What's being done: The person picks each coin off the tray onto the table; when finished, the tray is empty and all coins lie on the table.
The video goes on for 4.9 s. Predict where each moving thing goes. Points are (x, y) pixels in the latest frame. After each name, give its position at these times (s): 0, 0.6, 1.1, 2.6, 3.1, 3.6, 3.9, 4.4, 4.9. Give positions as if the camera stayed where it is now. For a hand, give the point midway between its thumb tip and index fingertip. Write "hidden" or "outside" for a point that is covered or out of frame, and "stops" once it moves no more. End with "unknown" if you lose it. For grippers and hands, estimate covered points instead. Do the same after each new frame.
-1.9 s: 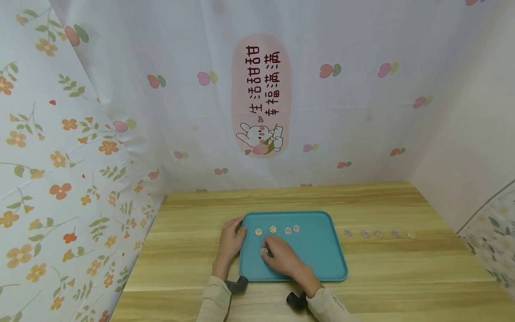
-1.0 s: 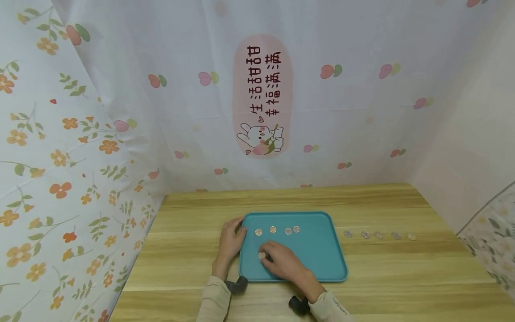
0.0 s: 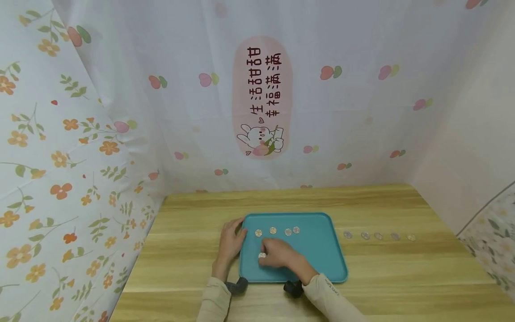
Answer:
silver coin: (262, 256) (262, 258) (279, 252) hidden hidden hidden hidden (354, 249) (354, 249)
right hand: (266, 260) (260, 261) (277, 257) (350, 249) (352, 247) (353, 239) (327, 235) (298, 231) (300, 234)

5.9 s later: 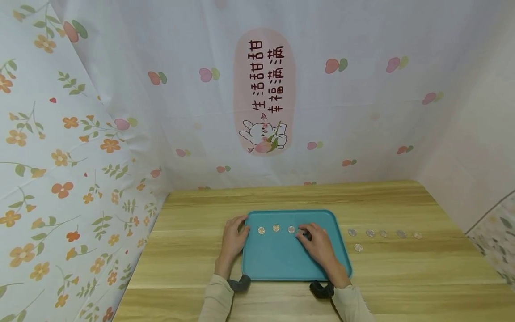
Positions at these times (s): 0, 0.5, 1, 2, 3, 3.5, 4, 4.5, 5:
silver coin: (300, 231) (308, 229) (347, 240) (369, 246) stops
right hand: (300, 233) (309, 231) (348, 241) (373, 246) (365, 242) (330, 231) (294, 228) stops

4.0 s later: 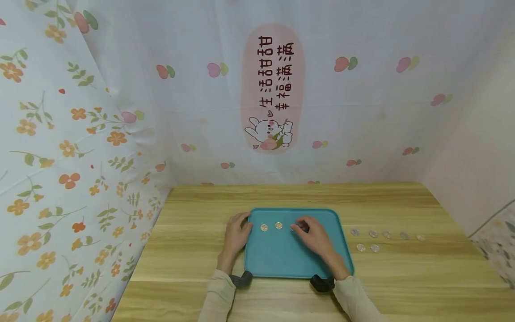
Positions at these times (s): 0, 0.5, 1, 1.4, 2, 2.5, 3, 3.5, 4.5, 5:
silver coin: (293, 228) (293, 228) (292, 229) (291, 230) (291, 230) (290, 231) (300, 230) (345, 234) (388, 247) hidden
right hand: (297, 226) (295, 229) (296, 230) (295, 231) (293, 232) (289, 232) (301, 233) (346, 235) (392, 247) (392, 247)

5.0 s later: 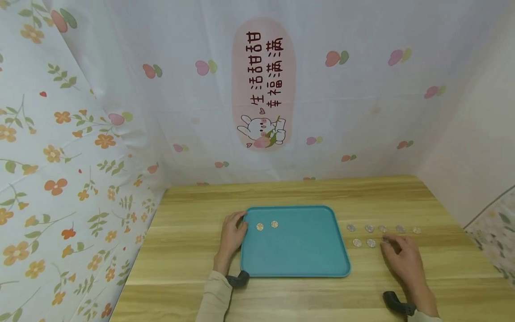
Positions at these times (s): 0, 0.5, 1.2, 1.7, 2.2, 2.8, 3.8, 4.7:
gold coin: (274, 224) (274, 224) (274, 224) (274, 224) (273, 223) (274, 224) (309, 221) (382, 232)
right hand: (388, 241) (384, 235) (310, 213) (277, 224) (275, 225) (274, 226) (309, 223) (386, 233)

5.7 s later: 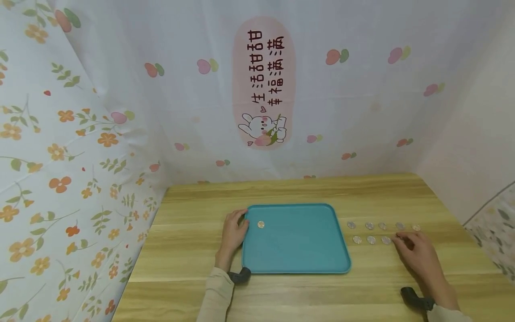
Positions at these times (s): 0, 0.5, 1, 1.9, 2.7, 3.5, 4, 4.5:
gold coin: (261, 224) (261, 224) (261, 224) (261, 224) (259, 224) (262, 225) (287, 218) (340, 221)
right hand: (399, 239) (405, 236) (370, 222) (287, 215) (261, 224) (262, 229) (287, 221) (343, 222)

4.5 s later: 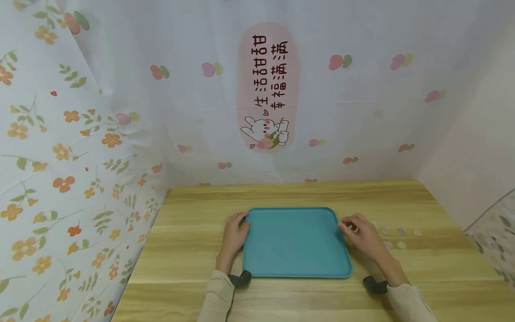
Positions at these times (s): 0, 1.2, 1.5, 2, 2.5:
gold coin: (341, 224) (415, 243) stops
right hand: (344, 225) (422, 243) (416, 246) (353, 248) (347, 240)

